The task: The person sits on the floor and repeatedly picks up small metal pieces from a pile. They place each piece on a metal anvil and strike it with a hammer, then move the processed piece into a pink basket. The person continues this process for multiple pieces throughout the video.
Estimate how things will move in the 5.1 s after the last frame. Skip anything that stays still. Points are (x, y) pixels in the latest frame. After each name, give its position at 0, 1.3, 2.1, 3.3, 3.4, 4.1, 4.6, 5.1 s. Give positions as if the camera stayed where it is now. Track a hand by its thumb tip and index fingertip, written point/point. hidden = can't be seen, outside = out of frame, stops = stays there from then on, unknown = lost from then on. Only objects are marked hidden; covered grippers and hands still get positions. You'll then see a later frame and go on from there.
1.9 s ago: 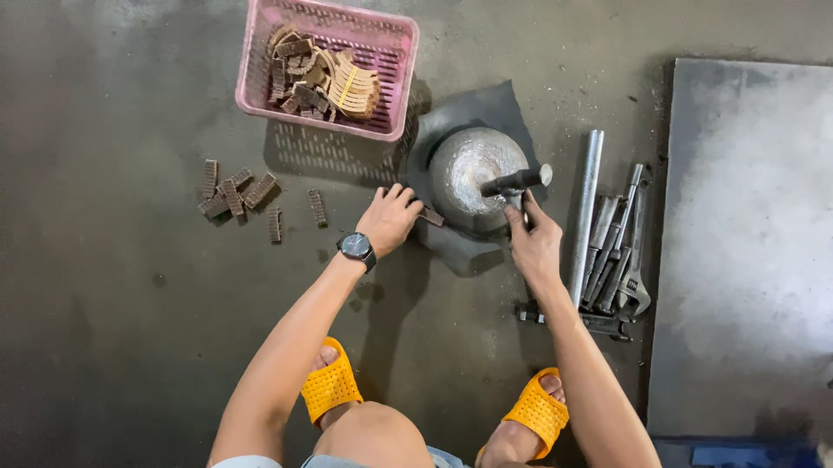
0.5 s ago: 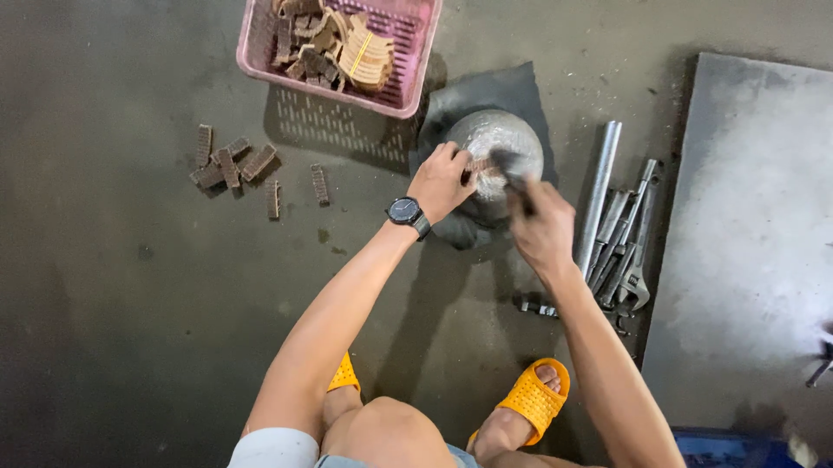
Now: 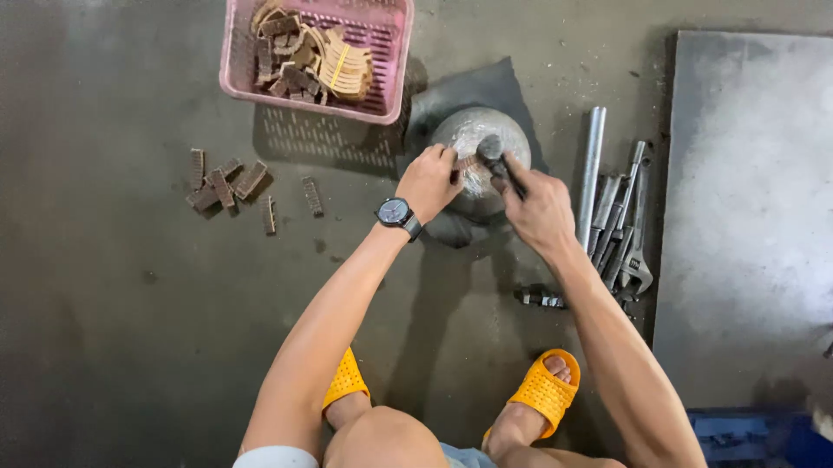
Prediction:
steel hammer: (497, 162) (505, 160) (501, 185) (498, 168) (494, 164) (485, 171) (495, 157) (515, 167)
ridged brown metal strip: (312, 196) (312, 196) (312, 196) (460, 166) (461, 167) (460, 168) (464, 170) (473, 170)
left hand: (457, 176)/(452, 164) (455, 175)/(449, 165) (227, 102)/(193, 87) (454, 175)/(448, 154) (454, 175)/(447, 163) (451, 179)/(445, 166) (460, 180)/(447, 171) (457, 180)/(460, 160)
right hand: (500, 184)/(503, 154) (496, 181)/(507, 151) (497, 206)/(516, 183) (498, 187)/(516, 164) (493, 191)/(508, 166) (489, 191)/(496, 163) (492, 187)/(501, 154) (512, 188)/(529, 162)

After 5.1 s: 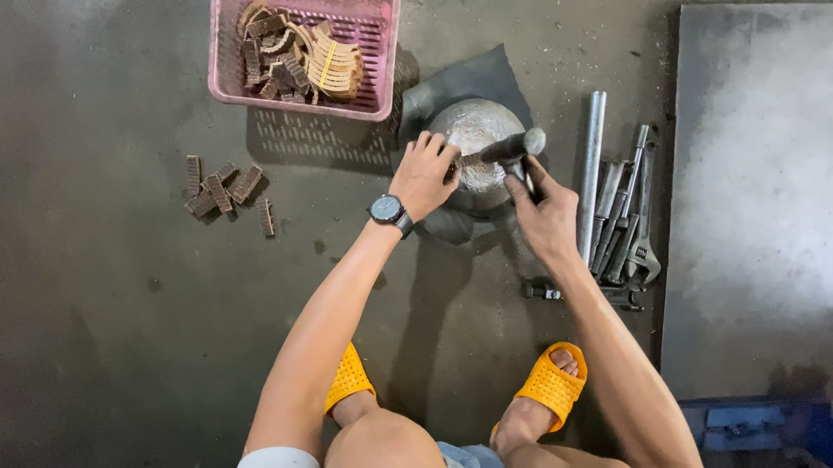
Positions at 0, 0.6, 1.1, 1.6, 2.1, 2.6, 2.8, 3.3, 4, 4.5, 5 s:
steel hammer: (513, 156) (495, 148) (496, 160) (482, 177) (490, 177) (479, 173) (478, 170) (490, 169) (513, 147) (524, 146) (504, 157)
ridged brown metal strip: (470, 160) (461, 158) (455, 150) (386, 214) hidden hidden hidden hidden hidden hidden hidden
ridged brown metal strip: (267, 217) (267, 217) (267, 217) (267, 217) (267, 217) (267, 217) (307, 204) (415, 167) (475, 154) (473, 150) (468, 153)
left hand: (454, 171)/(456, 151) (451, 169)/(446, 158) (445, 165)/(440, 147) (403, 219)/(397, 204) (486, 300)/(478, 262) (464, 261)/(456, 236) (290, 202)/(263, 196) (411, 173)/(408, 157) (465, 164)/(458, 152) stops
right hand: (511, 178)/(527, 150) (498, 174)/(506, 145) (494, 184)/(505, 154) (488, 195)/(496, 175) (488, 217)/(487, 246) (478, 196)/(482, 205) (504, 177)/(519, 171) (500, 195)/(514, 173) (510, 178)/(527, 137) (516, 176)/(530, 141) (511, 175)/(518, 144)

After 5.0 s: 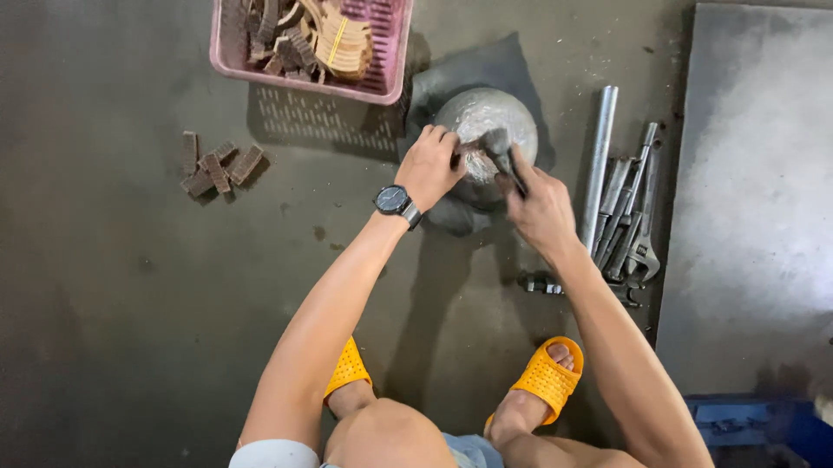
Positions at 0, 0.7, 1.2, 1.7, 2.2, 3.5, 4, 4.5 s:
steel hammer: (501, 155) (515, 149) (499, 137) (500, 151) (499, 170) (507, 153) (511, 146) (498, 161)
ridged brown metal strip: (465, 148) (473, 144) (464, 144) (425, 105) hidden hidden hidden hidden
ridged brown metal strip: (246, 164) (246, 164) (246, 164) (246, 164) (246, 164) (469, 156) (472, 149) (468, 156)
left hand: (460, 158)/(455, 147) (461, 164)/(461, 138) (453, 155)/(451, 143) (416, 120)/(406, 102) (184, 139)/(167, 136) (461, 167)/(455, 154) (463, 162)/(457, 147) (461, 165)/(454, 155)
right hand: (508, 173)/(516, 141) (515, 177)/(532, 144) (497, 175)/(511, 137) (499, 179)/(514, 148) (494, 195)/(509, 162) (505, 186)/(523, 149) (506, 181)/(520, 145) (503, 179)/(513, 144)

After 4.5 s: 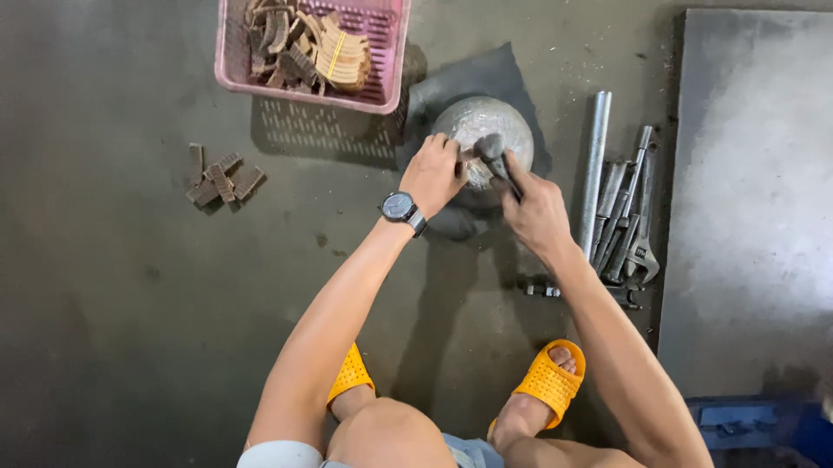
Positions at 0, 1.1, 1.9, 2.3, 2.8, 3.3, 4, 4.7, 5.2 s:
steel hammer: (496, 160) (491, 155) (510, 165) (506, 173) (504, 161) (530, 147) (496, 138) (492, 149) (526, 149)
ridged brown metal strip: (197, 162) (197, 162) (197, 162) (197, 162) (228, 133) (469, 150) (469, 149) (464, 156) (475, 149)
left hand: (460, 165)/(454, 155) (455, 166)/(454, 150) (273, 45)/(243, 14) (173, 154)/(149, 143) (244, 143)/(241, 131) (468, 156)/(460, 138) (460, 163)/(450, 151) (456, 165)/(449, 151) (459, 163)/(464, 146)
right hand: (501, 178)/(510, 143) (498, 182)/(506, 144) (509, 191)/(524, 161) (508, 197)/(522, 167) (504, 189)/(522, 163) (525, 177)/(538, 151) (494, 176)/(502, 140) (494, 177)/(503, 141) (522, 180)/(541, 149)

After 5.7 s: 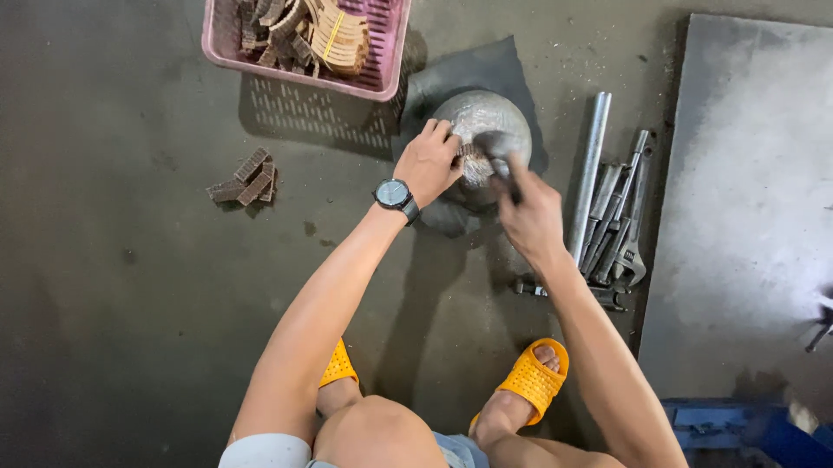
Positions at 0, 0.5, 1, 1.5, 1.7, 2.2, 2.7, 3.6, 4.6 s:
steel hammer: (498, 155) (502, 172) (496, 171) (504, 155) (518, 142) (502, 144) (492, 154) (535, 137) (495, 157)
ridged brown metal strip: (467, 151) (372, 27) outside stops
ridged brown metal strip: (251, 164) (251, 164) (251, 164) (349, 136) (466, 145) (466, 146) (459, 150) (473, 141) (425, 99)
left hand: (460, 161)/(454, 148) (359, 42)/(327, 13) (225, 161)/(214, 150) (342, 147)/(340, 136) (457, 149)/(454, 140) (459, 157)/(452, 144) (451, 158)/(448, 144) (455, 163)/(468, 149) (418, 114)/(408, 96)
right hand: (506, 177)/(517, 148) (500, 200)/(512, 174) (494, 197)/(510, 168) (502, 185)/(514, 161) (512, 176)/(526, 151) (498, 176)/(516, 135) (497, 175)/(510, 143) (527, 169)/(545, 142) (498, 184)/(511, 153)

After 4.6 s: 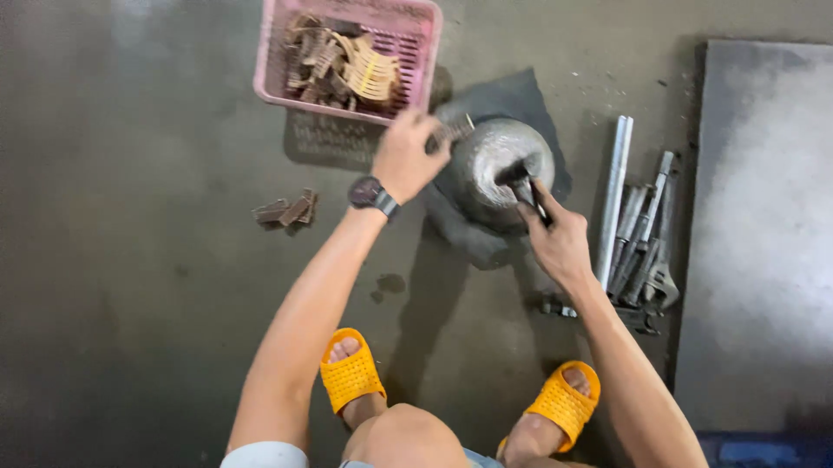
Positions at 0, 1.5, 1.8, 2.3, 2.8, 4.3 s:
ridged brown metal strip: (294, 211) (488, 178) (489, 179) (493, 177) (482, 185) (487, 186)
left hand: (448, 143)/(439, 128) (484, 188)/(475, 172) stops

